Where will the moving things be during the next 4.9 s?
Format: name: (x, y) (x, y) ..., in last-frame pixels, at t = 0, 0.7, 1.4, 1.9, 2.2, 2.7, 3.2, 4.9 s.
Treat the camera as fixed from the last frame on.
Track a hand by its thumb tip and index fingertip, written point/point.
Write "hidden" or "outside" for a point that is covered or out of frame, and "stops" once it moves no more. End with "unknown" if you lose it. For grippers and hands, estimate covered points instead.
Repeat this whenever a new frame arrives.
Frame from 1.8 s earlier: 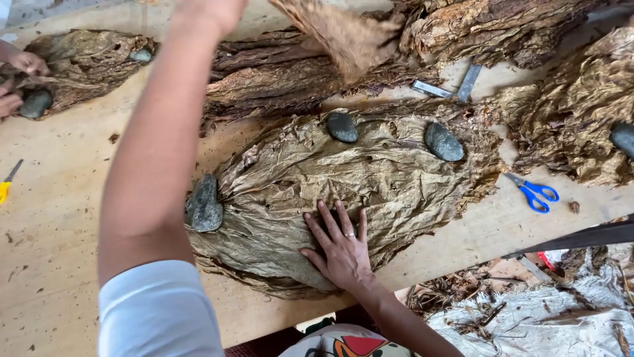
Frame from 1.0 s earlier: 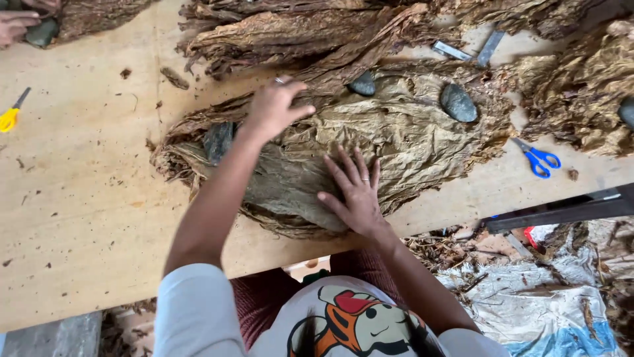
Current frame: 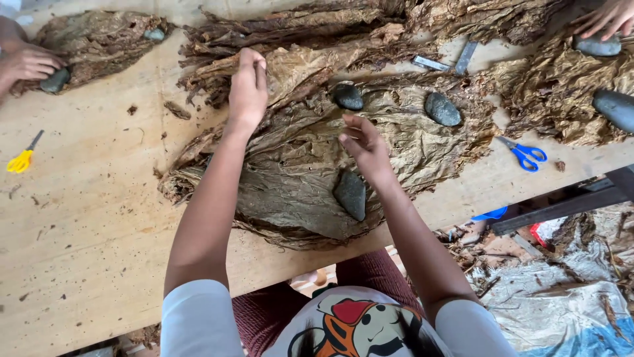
large dried tobacco leaf: (292, 79) (266, 101) (282, 119) (300, 133) (275, 128) (270, 94) (319, 92) (305, 80)
left hand: (259, 67)/(263, 66) (235, 54)/(238, 57) (177, 65)/(182, 59) (259, 74)/(258, 60) (251, 161)/(214, 129) (204, 102)/(197, 75) (249, 122)/(261, 117) (176, 61)/(166, 43)
right hand: (342, 138)/(342, 121) (304, 107)/(289, 84) (312, 193)/(299, 195) (291, 189)/(280, 194) (290, 105)/(282, 101) (289, 39)/(273, 25) (347, 18)/outside unknown

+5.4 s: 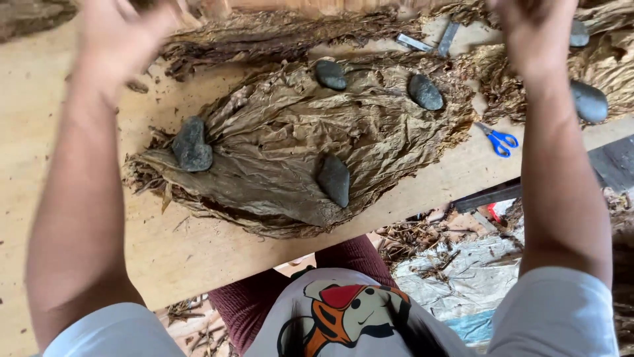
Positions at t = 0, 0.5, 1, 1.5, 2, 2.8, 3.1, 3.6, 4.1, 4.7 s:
large dried tobacco leaf: (317, 8) (338, 122) (329, 124) (331, 132) (322, 132) (320, 128) (334, 125) (341, 127) (340, 124) (337, 124)
speckled grey stone: (192, 146) (192, 146) (192, 146) (192, 146) (182, 141) (182, 122) (178, 79) (205, 131) (212, 145) (212, 145)
dark angular stone: (334, 179) (334, 179) (334, 179) (334, 179) (334, 179) (334, 179) (334, 179) (334, 179) (337, 181) (358, 193)
left hand: (186, 34)/(194, 22) (224, 157)/(222, 157) (233, 183)/(231, 179) (210, 176)/(208, 180) (176, 178)/(164, 173) (179, 171)/(161, 169) (175, 161)/(151, 145) (184, 161)/(159, 146) (317, 177)/(327, 163) (328, 158)/(334, 150)
right hand: (497, 14)/(488, 19) (421, 147)/(424, 143) (384, 144)/(381, 135) (244, 149)/(244, 145) (180, 137)/(181, 125) (165, 140)/(156, 105) (154, 90)/(149, 44) (193, 162)/(193, 129) (330, 199)/(343, 177) (369, 200)/(364, 185)

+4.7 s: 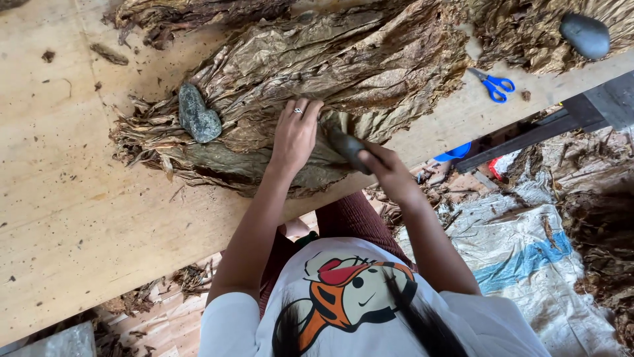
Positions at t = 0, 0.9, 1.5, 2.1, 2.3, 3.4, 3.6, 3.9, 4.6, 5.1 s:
large dried tobacco leaf: (322, 79) (314, 99) (319, 87) (310, 96) (306, 99) (317, 92) (308, 93) (303, 93) (320, 87) (309, 93)
dark angular stone: (349, 149) (361, 96) (337, 137) (340, 128) stops
dark rounded stone: hidden hidden (309, 9) (307, 12) (302, 15) outside (301, 8) (302, 29) (308, 27) (308, 27)
left hand: (315, 115)/(320, 105) (333, 151)/(338, 147) (339, 174)/(334, 162) (279, 43)/(277, 25) (280, 49)/(273, 23) outside outside outside (442, 69)/(432, 32) (410, 46)/(408, 51)
right hand: (359, 153)/(354, 140) (371, 100)/(361, 88) (342, 156)/(344, 125) (300, 22)/(320, 6) (301, 23)/(318, 14) outside outside (300, 16)/(307, 13) (441, 30)/(446, 34) (454, 25)/(455, 23)

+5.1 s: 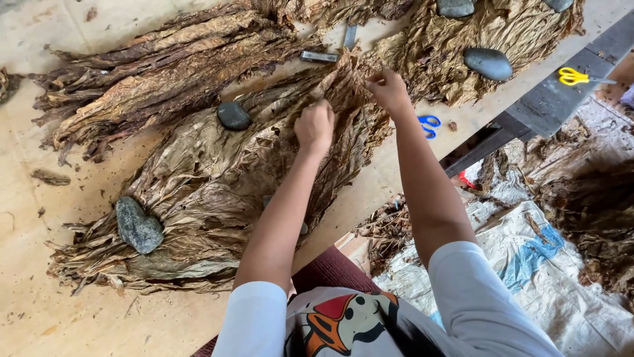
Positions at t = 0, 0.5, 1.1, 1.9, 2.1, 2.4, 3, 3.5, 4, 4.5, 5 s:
oval grey-green stone: hidden (347, 106) (328, 93) (334, 100) (339, 99) stops
left hand: (332, 111)/(331, 115) (335, 103)/(336, 102) (300, 78)/(293, 77) (383, 178)/(378, 145) (370, 163)/(368, 143) (349, 189)/(337, 135) (355, 200)/(361, 169) (213, 186)/(199, 164) (219, 188)/(202, 172) (215, 190)/(197, 170) (229, 208)/(184, 177)
right hand: (367, 83)/(368, 80) (358, 82)/(360, 74) (330, 109)/(337, 83) (336, 115)/(330, 85) (340, 102)/(340, 79) (404, 83)/(381, 62) (321, 116)/(321, 96) (223, 197)/(214, 163) (184, 187)/(186, 160) (185, 191)/(190, 164) (169, 189)/(177, 154)

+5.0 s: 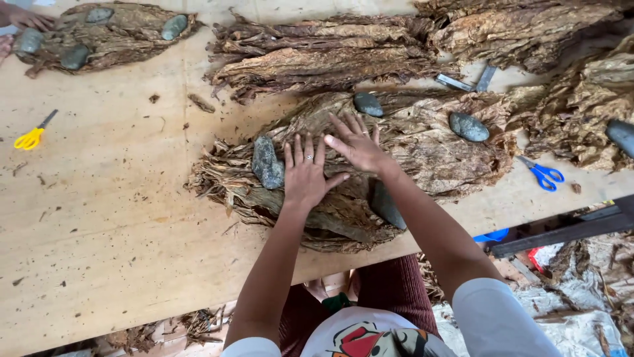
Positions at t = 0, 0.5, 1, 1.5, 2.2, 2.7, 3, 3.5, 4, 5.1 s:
long-stemmed reddish-brown tobacco leaf: (332, 69) (332, 69) (332, 69) (332, 67) (327, 51) (306, 43) (301, 43) (335, 113) (336, 128) (328, 133)
left hand: (349, 177)/(322, 137) (347, 178)/(318, 138) (348, 174)/(318, 137) (347, 174)/(320, 137) (346, 175)/(319, 137) (346, 176)/(319, 137) (346, 175)/(319, 137) (310, 137)/(285, 124) (292, 145)/(260, 136) (302, 163)/(273, 150)
right hand: (322, 138)/(328, 115) (301, 137)/(313, 117) (320, 90)/(325, 81) (331, 91)/(331, 86) (343, 38)/(338, 36) (337, 6)/(327, 6) (329, 14)/(318, 18) (364, 102)/(359, 105) (364, 156)/(363, 152) (316, 108)/(327, 82)

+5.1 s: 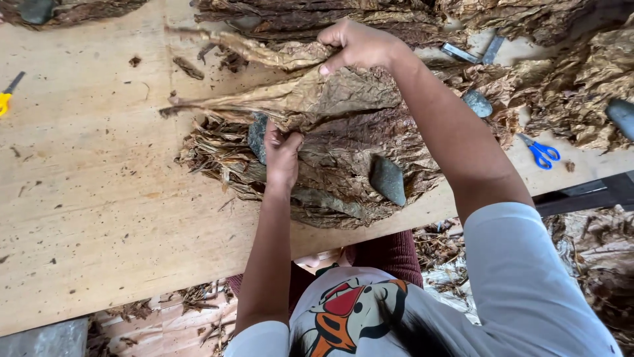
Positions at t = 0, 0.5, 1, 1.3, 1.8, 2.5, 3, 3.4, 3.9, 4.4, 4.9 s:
long-stemmed reddish-brown tobacco leaf: (332, 104) (341, 124) (350, 123) (348, 121) (350, 114) (358, 100) (372, 129) (362, 132) (360, 127) (349, 130) (359, 129)
narrow tan tobacco leaf: (302, 55) (378, 32) outside outside (340, 26) (340, 26) (340, 26) (340, 26) hidden hidden hidden
left hand: (303, 136)/(270, 120) (296, 131)/(277, 137) (286, 125)/(278, 142) (299, 117)/(269, 136) (304, 105)/(267, 125) (339, 141)/(301, 132) (345, 156)/(356, 162) (339, 137)/(337, 138) (315, 108)/(319, 107) (280, 96)/(286, 90) (308, 115)/(330, 67)
right hand: (320, 75)/(333, 47) (342, 10)/outside outside (293, 34)/(309, 7) (366, 108)/(349, 92) (383, 64)/(380, 63) (380, 120)/(382, 112) (372, 151)/(369, 134) (382, 159)/(381, 160) (394, 190)/(379, 193) (368, 183)/(366, 183)

